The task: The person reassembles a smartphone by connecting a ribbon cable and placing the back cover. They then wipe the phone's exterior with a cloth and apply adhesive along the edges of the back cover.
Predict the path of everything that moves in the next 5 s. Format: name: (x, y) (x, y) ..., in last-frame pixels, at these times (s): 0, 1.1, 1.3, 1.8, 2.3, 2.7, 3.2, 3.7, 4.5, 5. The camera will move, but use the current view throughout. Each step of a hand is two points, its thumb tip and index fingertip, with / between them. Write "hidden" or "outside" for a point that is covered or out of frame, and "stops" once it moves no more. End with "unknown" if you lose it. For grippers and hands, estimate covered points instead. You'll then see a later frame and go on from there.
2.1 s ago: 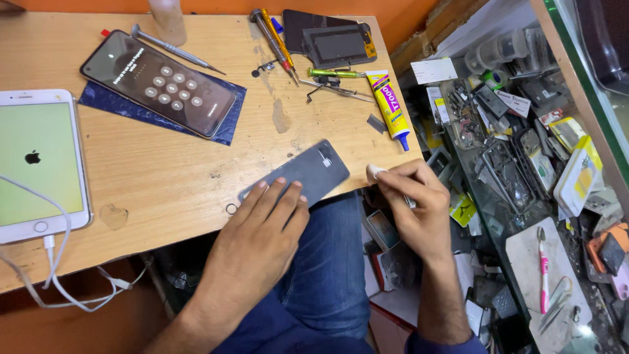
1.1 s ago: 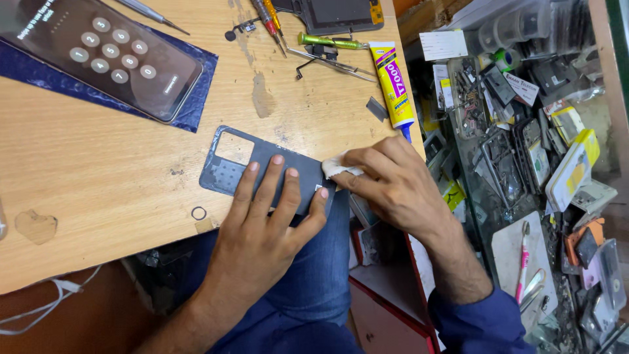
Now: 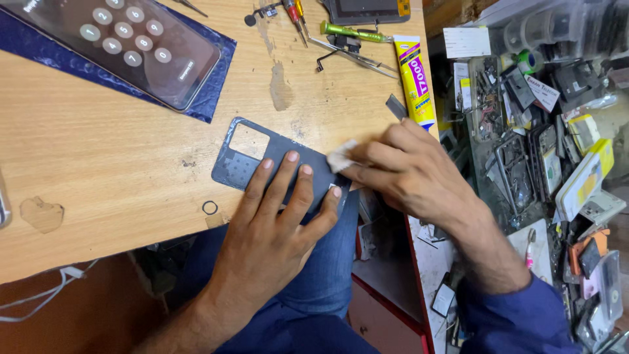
dark grey phone back cover: (281, 167) (273, 173) (275, 176) (281, 185) (289, 201) (288, 176) (274, 176) (267, 178) (261, 176) (255, 182)
small white cloth: (341, 157) (320, 146) (277, 124) (369, 180) (369, 207) (353, 173) (337, 158) (327, 148) (309, 123) (301, 124)
left hand: (320, 222)/(334, 192) (315, 223)/(326, 199) (315, 224)/(327, 199) (333, 247)/(323, 227) (326, 236)/(317, 197) (311, 232)/(314, 173) (306, 225)/(314, 150) (302, 219)/(313, 151) (306, 220)/(311, 153) (305, 220)/(309, 156)
right hand: (365, 183)/(344, 166) (342, 175)/(312, 156) (316, 161)/(284, 139) (388, 194)/(370, 179) (385, 214)/(380, 203) (372, 195)/(355, 174) (362, 182)/(339, 161) (354, 173)/(330, 154) (340, 158)/(316, 138) (339, 154)/(309, 133)

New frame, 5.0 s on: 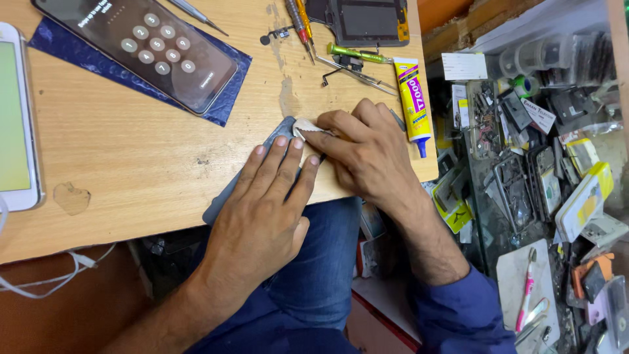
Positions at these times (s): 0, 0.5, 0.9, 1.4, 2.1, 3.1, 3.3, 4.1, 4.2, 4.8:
dark grey phone back cover: (261, 177) (261, 176) (261, 180) (262, 182) (260, 181) (277, 187) stops
small white cloth: (306, 128) (300, 126) (292, 122) (287, 118) (319, 151) (367, 267) (342, 294) (361, 294) (373, 293) (342, 186)
left hand: (306, 217)/(312, 156) (305, 214)/(312, 156) (306, 217)/(312, 159) (308, 220)/(311, 160) (305, 217)/(307, 159) (339, 277)/(359, 229) (359, 304)/(349, 278) (361, 273)/(343, 279) (371, 275)/(356, 281) (325, 221)/(310, 183)
right hand: (340, 157)/(313, 136) (334, 153)/(307, 131) (322, 147)/(295, 123) (323, 152)/(294, 123) (344, 166)/(309, 141) (386, 279)/(363, 256) (348, 298)/(334, 281) (370, 288)/(361, 283) (379, 282)/(372, 280) (353, 200)/(354, 182)

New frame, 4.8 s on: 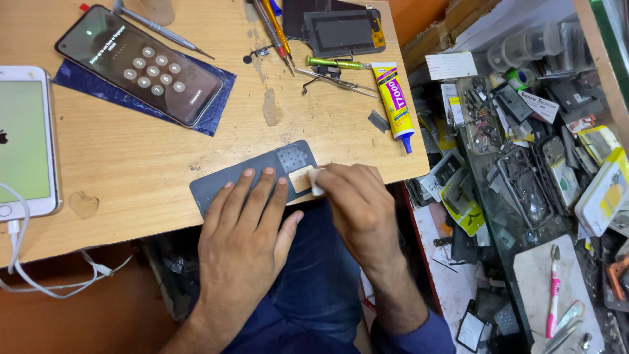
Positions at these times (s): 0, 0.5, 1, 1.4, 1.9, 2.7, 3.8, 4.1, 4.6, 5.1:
dark grey phone back cover: (257, 184) (247, 184) (243, 185) (242, 183) (243, 185) (246, 185) (241, 185) (240, 183) (242, 184) (250, 189)
small white cloth: (316, 181) (309, 176) (320, 175) (325, 174) (324, 174) (288, 167) (323, 170) (269, 157) (295, 175) (305, 132)
left hand: (300, 214)/(283, 179) (308, 214)/(278, 188) (311, 218)/(290, 180) (307, 214)/(289, 180) (307, 213)/(288, 180) (305, 215)/(285, 188) (300, 216)/(284, 182) (300, 219)/(282, 189) (300, 230)/(283, 190) (282, 230)/(266, 203)
right hand: (328, 194)/(325, 176) (328, 185)/(311, 165) (336, 188)/(313, 174) (340, 184)/(317, 171) (341, 184)/(313, 172) (321, 179)/(290, 167) (339, 183)/(311, 172) (303, 178)/(274, 165) (327, 191)/(294, 176) (306, 173)/(284, 156)

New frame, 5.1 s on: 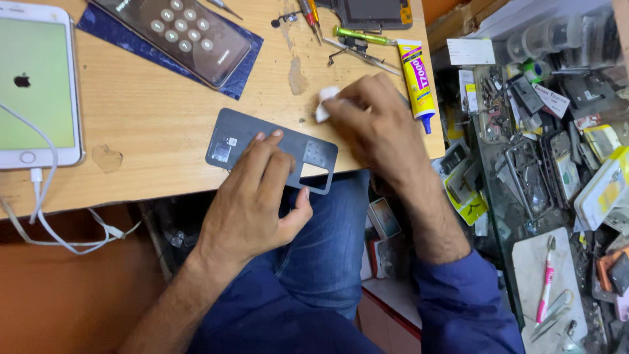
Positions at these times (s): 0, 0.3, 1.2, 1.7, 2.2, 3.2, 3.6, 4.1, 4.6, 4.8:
dark grey phone back cover: (272, 151) (267, 151) (274, 237) (328, 198) (301, 168) (293, 142) stops
small white cloth: (325, 102) (336, 103) (369, 46) outside stops
yellow T7000 glue tube: (417, 80) (417, 80) (417, 80) (417, 80) (417, 80) (422, 66) (468, 96) (353, 249) (361, 279) (368, 286)
blue glue cap with pin: (428, 125) (428, 125) (428, 125) (428, 125) (428, 125) (435, 114) (466, 155) (312, 291) (306, 284) (314, 287)
left hand: (304, 192)/(290, 163) (300, 194)/(288, 162) (265, 259)/(283, 259) (360, 250)/(332, 245) (309, 195)/(303, 181) (202, 115)/(194, 120) (200, 112)/(194, 121) (314, 275)/(306, 261) (302, 285)/(297, 274) (308, 282)/(289, 290)
right hand: (330, 137)/(310, 118) (339, 128)/(321, 107) (396, 63)/(413, 58) (323, 246)/(342, 213) (335, 192)/(328, 181) (428, 79)/(441, 65) (494, 102)/(493, 83) (363, 272)/(354, 223) (384, 282)/(344, 272) (377, 287)/(342, 276)

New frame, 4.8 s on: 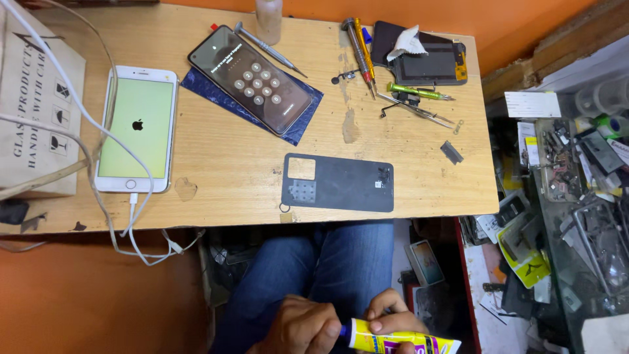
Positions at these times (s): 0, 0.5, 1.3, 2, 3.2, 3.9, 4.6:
yellow T7000 glue tube: (401, 340) (395, 341) (293, 128) (278, 116) (278, 121) (277, 127) (274, 132)
blue glue cap with pin: (344, 331) (331, 328) (229, 149) (231, 145) (227, 148) (222, 148) (222, 150)
left hand: (343, 326)/(323, 331) (335, 336)/(327, 321) (270, 182)/(235, 166) (274, 183)/(234, 165) (257, 176)/(231, 166) (244, 174)/(225, 166) (240, 175)/(225, 166)
right hand: (414, 344)/(377, 325) (425, 339)/(375, 321) (372, 131)/(325, 140) (355, 133)/(320, 142) (353, 131)/(317, 150) (352, 135)/(316, 156) (345, 142)/(315, 165)

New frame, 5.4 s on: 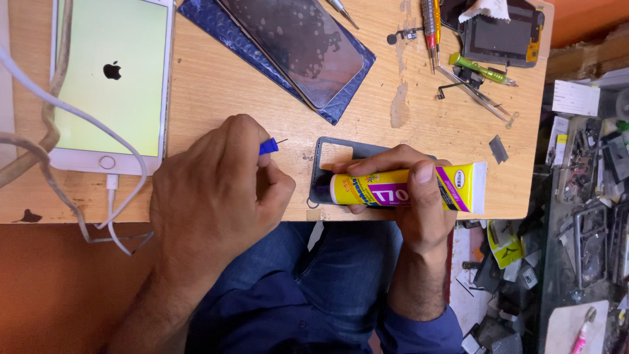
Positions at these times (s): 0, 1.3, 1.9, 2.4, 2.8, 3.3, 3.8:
yellow T7000 glue tube: (403, 189) (402, 194) (493, 172) (412, 197) (401, 189) (402, 184) (410, 185)
blue glue cap with pin: (268, 147) (268, 146) (273, 159) (357, 255) stops
left hand: (264, 162)/(252, 151) (265, 161)/(251, 152) (273, 174)/(258, 167) (359, 236)/(348, 231) (363, 242)/(342, 235) (363, 241)/(343, 232) (361, 243)/(348, 229)
right hand: (431, 165)/(362, 169) (425, 173)/(356, 177) (564, 178)/(483, 148) (447, 191)/(390, 152) (425, 185)/(372, 146) (428, 178)/(377, 144) (436, 177)/(385, 145)

